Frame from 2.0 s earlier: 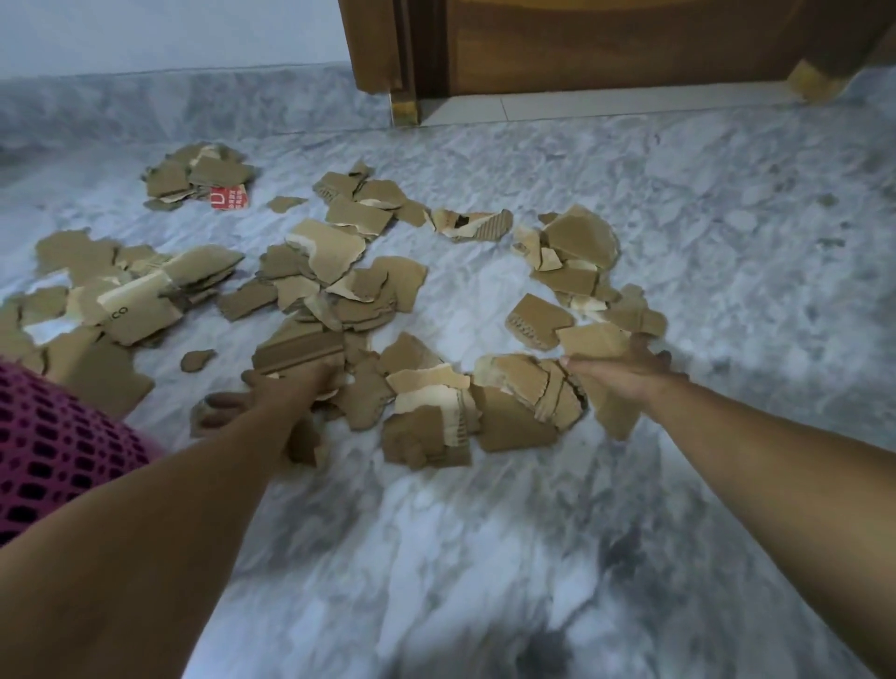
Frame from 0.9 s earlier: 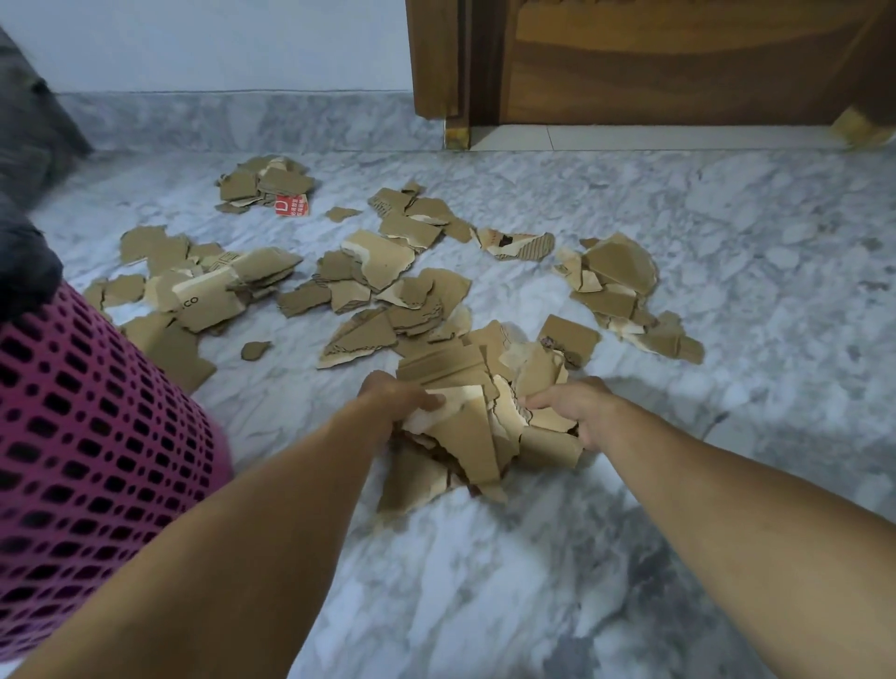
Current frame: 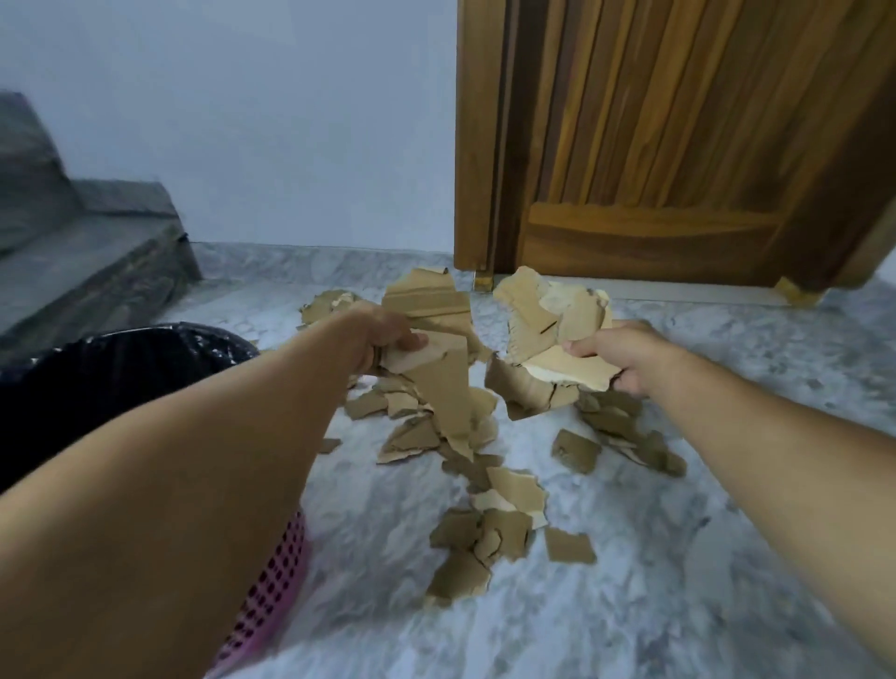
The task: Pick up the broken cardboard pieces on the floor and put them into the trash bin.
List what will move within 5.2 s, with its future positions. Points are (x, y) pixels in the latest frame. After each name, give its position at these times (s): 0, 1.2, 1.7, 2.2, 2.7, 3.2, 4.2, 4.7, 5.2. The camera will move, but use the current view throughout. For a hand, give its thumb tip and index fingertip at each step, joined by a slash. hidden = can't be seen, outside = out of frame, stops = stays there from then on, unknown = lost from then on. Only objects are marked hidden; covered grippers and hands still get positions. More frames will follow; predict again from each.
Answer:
cardboard scraps with a pointed piece: (431, 350) (62, 525) hidden hidden hidden hidden hidden hidden hidden
bunch of tan cardboard scraps: (553, 336) (166, 495) hidden hidden hidden hidden hidden hidden hidden
bunch of brown cardboard scraps: (427, 427) (427, 427) (427, 427) (459, 414) (470, 405) (471, 421) (498, 482) (499, 488) (445, 380)
cardboard scraps with a large rounded piece: (613, 413) (613, 413) (613, 413) (606, 391) (598, 401) (594, 440) (570, 488) (564, 489) (543, 365)
left hand: (424, 345)/(413, 344) (191, 345)/(174, 352) (445, 361)/(418, 363) (453, 400)/(437, 415) (481, 407)/(418, 387) (472, 430)/(451, 408) (496, 510)/(465, 464) (505, 503)/(477, 460) (436, 388)/(422, 332)
right hand: (562, 355)/(573, 339) (332, 321)/(348, 325) (564, 362)/(572, 368) (600, 392)/(631, 396) (579, 382)/(602, 373) (578, 417)/(589, 406) (553, 483)/(578, 468) (547, 479)/(574, 466) (524, 362)/(534, 343)

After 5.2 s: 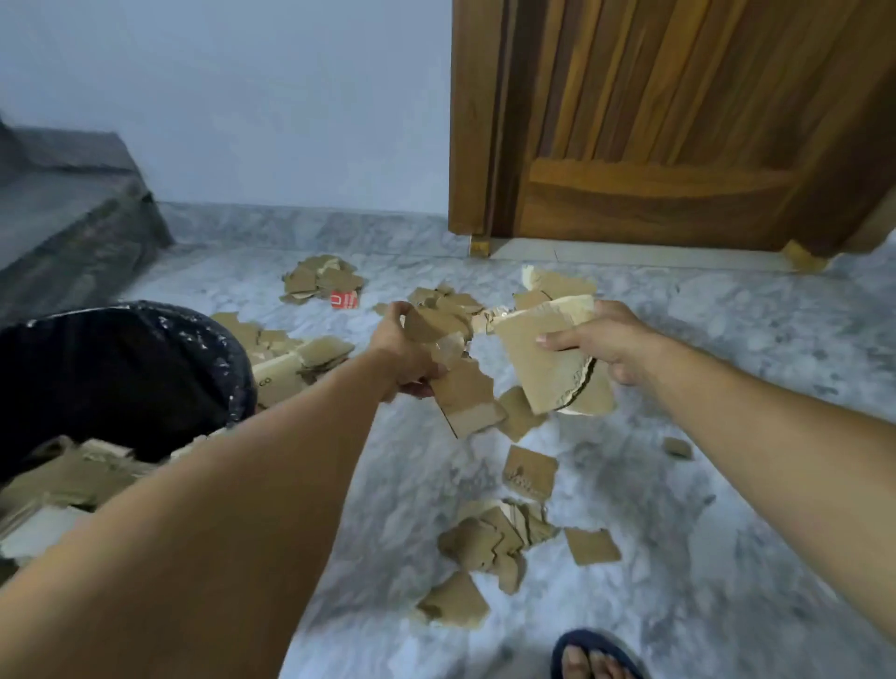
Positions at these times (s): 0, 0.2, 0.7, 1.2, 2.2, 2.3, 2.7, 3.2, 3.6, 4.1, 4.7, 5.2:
pink trash bin with black liner: (119, 413) (119, 413) (119, 413) (87, 553) outside outside outside (99, 568) stops
bunch of brown cardboard scraps: (451, 367) (385, 306) outside outside hidden hidden hidden hidden hidden hidden hidden hidden
cardboard scraps with a large rounded piece: (557, 350) (502, 283) (139, 357) (125, 513) hidden hidden hidden hidden hidden hidden hidden hidden
bunch of small cardboard scraps: (483, 553) (483, 553) (483, 553) (483, 553) (483, 553) (483, 553) (483, 553) (483, 553) (476, 553) (482, 544) (453, 529) (463, 527)
small cardboard scraps with a printed square piece: (529, 476) (529, 476) (529, 476) (529, 476) (529, 476) (529, 476) (529, 476) (529, 476) (523, 472) (534, 472) (509, 531) (502, 530)
left hand: (442, 376)/(425, 314) (363, 311)/(347, 238) outside outside outside outside outside (369, 516)/(340, 449) (456, 621)/(481, 493) (466, 551)/(487, 502) (447, 556)/(423, 504) (456, 553)/(431, 502)
right hand: (538, 348)/(548, 327) (467, 285)/(486, 255) outside/(121, 325) (212, 419)/(227, 333) outside outside (102, 452)/(97, 359) (463, 464)/(469, 418) (530, 497)/(530, 456) (542, 472)/(545, 471) (487, 545)/(519, 501) (491, 539)/(509, 500)

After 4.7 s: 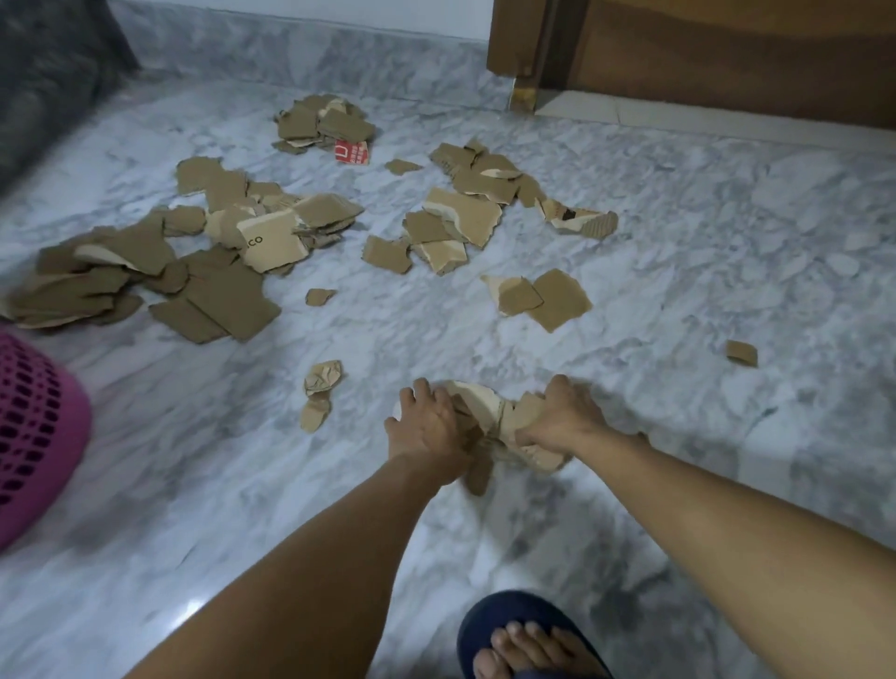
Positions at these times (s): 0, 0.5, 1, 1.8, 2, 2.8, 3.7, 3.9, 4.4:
pink trash bin with black liner: (35, 427) (35, 427) (35, 427) (35, 427) (35, 427) (35, 427) outside (29, 367) (268, 291)
bunch of small cardboard scraps: (469, 420) (480, 418) (434, 406) (358, 393) (359, 393) (42, 198) outside stops
small cardboard scraps with a printed square piece: (535, 427) (527, 425) (510, 432) (459, 457) (433, 457) (181, 180) outside stops
left hand: (463, 447)/(439, 391) (473, 445)/(448, 390) (420, 422)/(406, 385) (336, 414)/(325, 375) (338, 417)/(325, 375) (4, 246)/outside outside outside outside
right hand: (509, 439)/(548, 397) (514, 433)/(537, 394) (510, 441)/(520, 409) (475, 476)/(465, 423) (453, 477)/(429, 434) (187, 204)/(197, 139) outside (34, 191)/(52, 142) (387, 137)/(382, 101)

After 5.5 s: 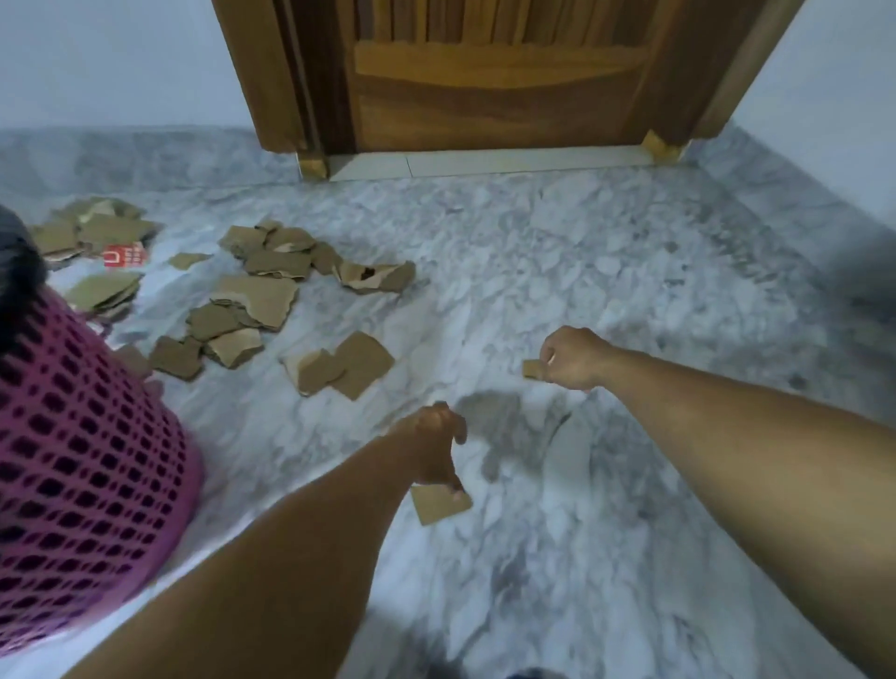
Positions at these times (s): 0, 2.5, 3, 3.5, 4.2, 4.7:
bunch of flat brown cardboard pieces: (346, 365) (164, 237) (199, 311) (221, 358) (239, 317) (82, 117)
cardboard scraps with a peeled corrugated strip: (375, 276) (262, 171) (261, 238) (272, 267) (283, 255) (209, 89)
left hand: (460, 492)/(460, 439) (179, 228)/(136, 233) unknown
right hand: (537, 367)/(551, 369) (272, 179)/(301, 179) (268, 233)/(293, 240) (271, 276)/(309, 246) (271, 252)/(285, 235) (186, 88)/(220, 74)

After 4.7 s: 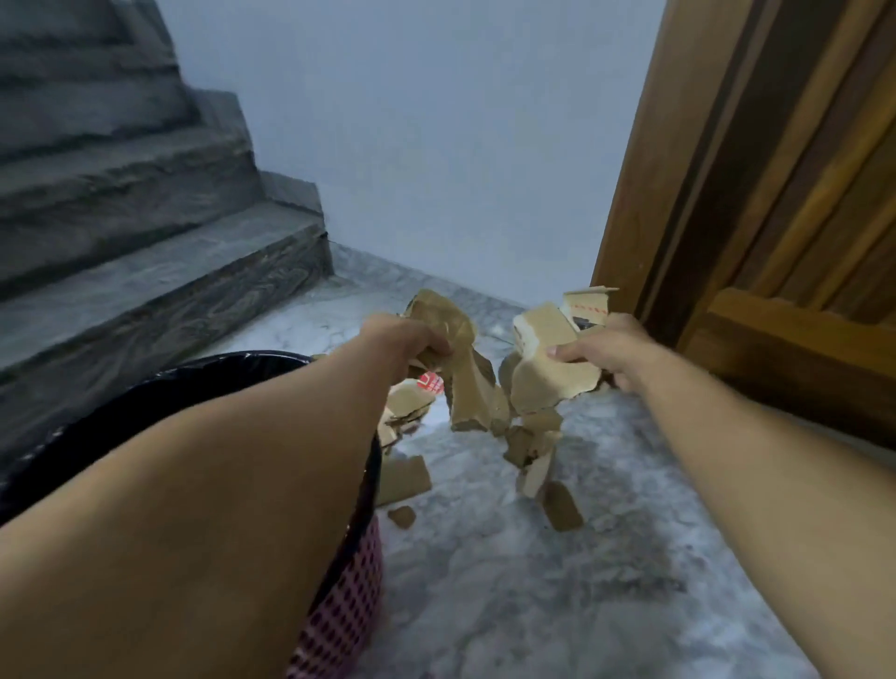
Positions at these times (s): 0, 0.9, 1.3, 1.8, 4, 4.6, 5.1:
pink trash bin with black liner: (238, 476) (267, 537) (183, 537) (33, 524) (47, 482) stops
bunch of flat brown cardboard pieces: (455, 361) (165, 542) (165, 542) (165, 542) hidden hidden hidden
cardboard scraps with a peeled corrugated strip: (556, 357) (271, 489) (271, 489) (271, 489) hidden hidden hidden
cardboard scraps with CO print: (362, 428) (362, 428) (362, 428) (362, 428) (362, 428) (348, 446) (349, 429)
cardboard scraps with red dashed print: hidden hidden hidden hidden (533, 461) (512, 410) (477, 397)
left hand: (453, 354)/(433, 344) (20, 520)/(26, 447) outside outside (413, 461)/(322, 476) (368, 461)/(329, 459) (366, 417)/(317, 418)
right hand: (538, 359)/(572, 339) (336, 431)/(323, 386) (254, 438)/(254, 381) (62, 436)/(106, 375) (499, 478)/(565, 461) (502, 423)/(524, 398) (466, 405)/(505, 387)

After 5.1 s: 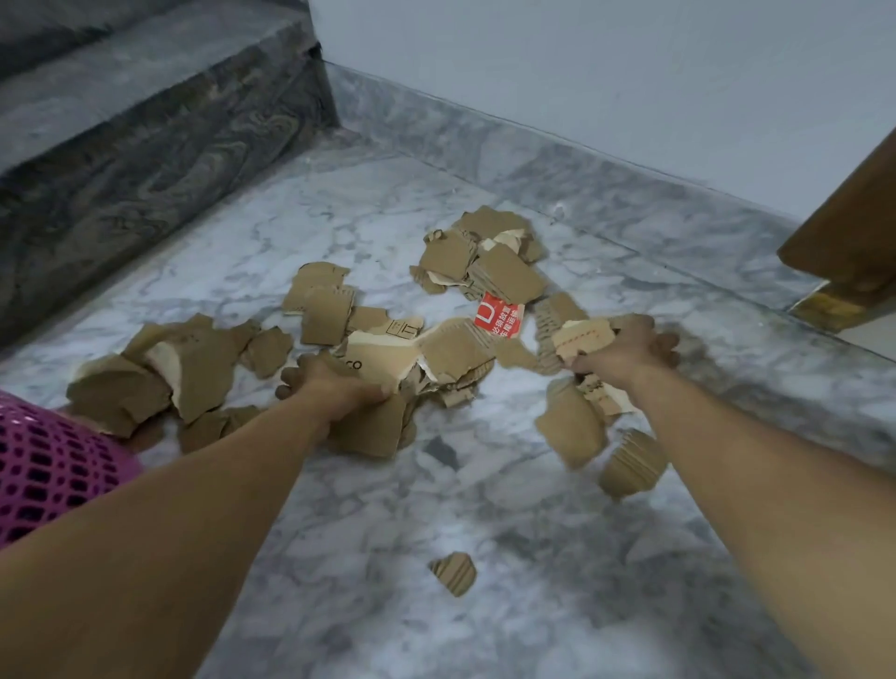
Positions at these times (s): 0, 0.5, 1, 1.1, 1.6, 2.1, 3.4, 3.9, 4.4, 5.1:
pink trash bin with black liner: (53, 462) (53, 462) (53, 462) (53, 462) (53, 462) (53, 462) outside (36, 519) stops
cardboard scraps with CO print: (371, 392) (404, 411) (355, 430) (307, 431) hidden hidden hidden hidden hidden hidden
cardboard scraps with red dashed print: (585, 353) (527, 380) (490, 397) (471, 389) outside hidden outside hidden hidden hidden
small stack of dark cardboard scraps: hidden hidden hidden (464, 519) (464, 519) (464, 519) (464, 519) (464, 519) (483, 524) (296, 396)
oblong cardboard scrap: (633, 465) (633, 465) hidden hidden hidden hidden hidden hidden (614, 454) (576, 491)
left hand: (398, 380)/(323, 369) (424, 402)/(387, 390) (368, 424)/(315, 399) (325, 416)/(259, 388) unknown
right hand: (564, 363)/(629, 330) (503, 390)/(524, 368) (482, 383)/(478, 366) (479, 381)/(467, 366) outside outside outside/(55, 415) (513, 489)/(556, 420) (639, 481)/(616, 440) (577, 323)/(601, 302)

